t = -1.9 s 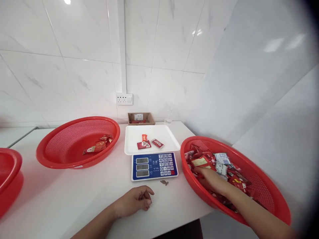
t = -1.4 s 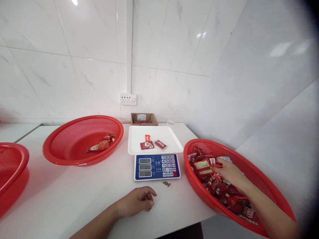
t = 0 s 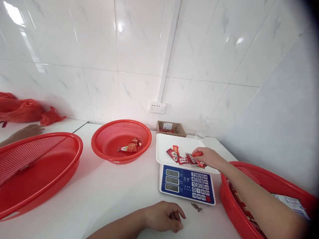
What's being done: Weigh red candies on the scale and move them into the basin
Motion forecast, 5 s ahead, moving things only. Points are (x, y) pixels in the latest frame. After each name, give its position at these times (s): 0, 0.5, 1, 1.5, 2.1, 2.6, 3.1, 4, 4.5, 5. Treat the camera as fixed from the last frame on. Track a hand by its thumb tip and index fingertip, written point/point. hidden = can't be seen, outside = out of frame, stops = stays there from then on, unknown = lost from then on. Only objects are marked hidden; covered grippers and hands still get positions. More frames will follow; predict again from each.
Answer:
red candy with white label: (183, 160) (183, 160) (183, 160) (183, 160) (183, 160) (184, 159) (183, 173) (172, 198) (169, 195) (168, 194)
small red and white candy: (200, 163) (197, 153) (199, 153) (207, 155) (201, 162) stops
bright red candy with yellow lettering: (197, 153) (200, 144) (204, 146) (213, 148) (211, 157) hidden hidden (185, 203) (183, 203) (177, 206)
bright red candy with yellow lettering: hidden hidden hidden hidden hidden hidden hidden (187, 224) (187, 225) (186, 231)
left hand: (183, 232)/(187, 222) (183, 231)/(187, 222) (184, 231)/(187, 223) (185, 231)/(187, 222) (183, 230)/(187, 222) (187, 232)/(187, 223) (181, 215)/(186, 212) (182, 202)/(179, 204) (178, 197)/(174, 199) (177, 196)/(173, 197)
right hand: (196, 158)/(193, 157) (197, 146)/(194, 145) (197, 147)/(196, 146) (206, 149)/(206, 147) (205, 148)/(207, 151) (189, 164)/(183, 156) (187, 175)/(183, 173) (180, 203)/(178, 196) (180, 204)/(178, 196) (178, 206)/(178, 221)

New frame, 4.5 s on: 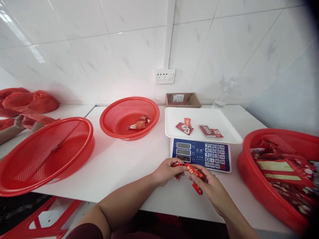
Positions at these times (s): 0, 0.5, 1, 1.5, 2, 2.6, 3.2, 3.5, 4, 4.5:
red candy with white label: (179, 165) (178, 164) (180, 169) (180, 170) (177, 165) (176, 165) (180, 171) (178, 169) (180, 169) (182, 174)
bright red candy with yellow lettering: (193, 171) (188, 174) (191, 177) (190, 178) (187, 174) (185, 171) (191, 179) (209, 170) (190, 174) (193, 177)
bright red candy with yellow lettering: (197, 189) (196, 194) (198, 193) (197, 194) (196, 195) (194, 195) (197, 202) (208, 190) (193, 194) (198, 194)
left hand: (188, 167)/(184, 168) (188, 166)/(183, 167) (191, 171)/(187, 172) (192, 174)/(187, 176) (188, 165)/(183, 168) (189, 169)/(182, 169) (190, 173)/(185, 177) (189, 168)/(184, 174) (190, 172)/(187, 172) (195, 183)/(190, 180)
right hand: (191, 172)/(189, 165) (188, 175)/(188, 185) (188, 175)/(189, 186) (187, 177)/(188, 188) (188, 173)/(186, 183) (186, 173)/(184, 182) (187, 178)/(185, 190) (205, 167)/(199, 177) (191, 170)/(185, 184) (192, 168)/(189, 180)

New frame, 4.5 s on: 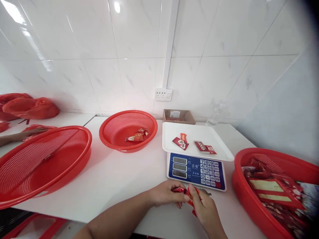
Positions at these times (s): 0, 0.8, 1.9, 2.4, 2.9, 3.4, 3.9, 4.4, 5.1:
red candy with white label: (178, 191) (176, 184) hidden hidden hidden (177, 185) (175, 186) (181, 184) hidden
bright red candy with yellow lettering: (189, 195) (186, 190) (192, 145) stops
bright red candy with yellow lettering: (195, 212) (196, 210) (192, 188) (184, 184) (183, 180) (181, 175) (182, 187) (179, 192) (182, 198)
left hand: (191, 199)/(187, 197) (187, 187)/(182, 188) (187, 183)/(187, 192) (188, 189)/(188, 190) (187, 185)/(189, 187) (181, 174)/(187, 183) (181, 174)/(187, 180) (185, 181)/(188, 181) (189, 193)/(190, 184)
right hand: (188, 183)/(186, 197) (188, 184)/(186, 192) (189, 172)/(187, 166) (191, 189)/(184, 179) unknown

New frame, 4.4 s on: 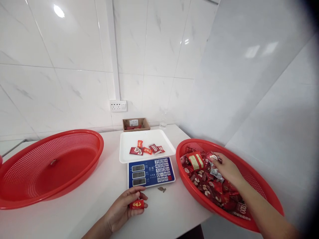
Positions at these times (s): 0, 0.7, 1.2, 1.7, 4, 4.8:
bright red candy with yellow lettering: (137, 204) (140, 210) (141, 213) (141, 214) (139, 216) (138, 217)
maroon snack packet with nut picture: (215, 158) hidden hidden hidden (172, 144) (145, 145)
left hand: (141, 190)/(145, 188) (145, 202)/(147, 191) (148, 212)/(151, 202) (147, 204)/(150, 196) (144, 211)/(149, 201) (142, 214)/(150, 203)

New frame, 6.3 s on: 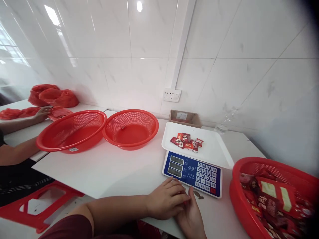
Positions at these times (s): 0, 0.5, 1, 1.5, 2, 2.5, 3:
bright red candy with yellow lettering: (172, 194) (173, 201) (176, 205) (173, 209) stops
left hand: (185, 213)/(192, 199) (170, 197)/(179, 186) (180, 218)/(183, 194) (176, 203)/(176, 193) (174, 191)/(171, 189) (172, 188)/(171, 185) (170, 184)/(170, 182)
right hand: (189, 184)/(177, 182) (177, 189)/(172, 180) (176, 192)/(167, 188) (175, 194)/(170, 206) (173, 193)/(166, 202) (169, 194)/(163, 204) (169, 194)/(161, 200)

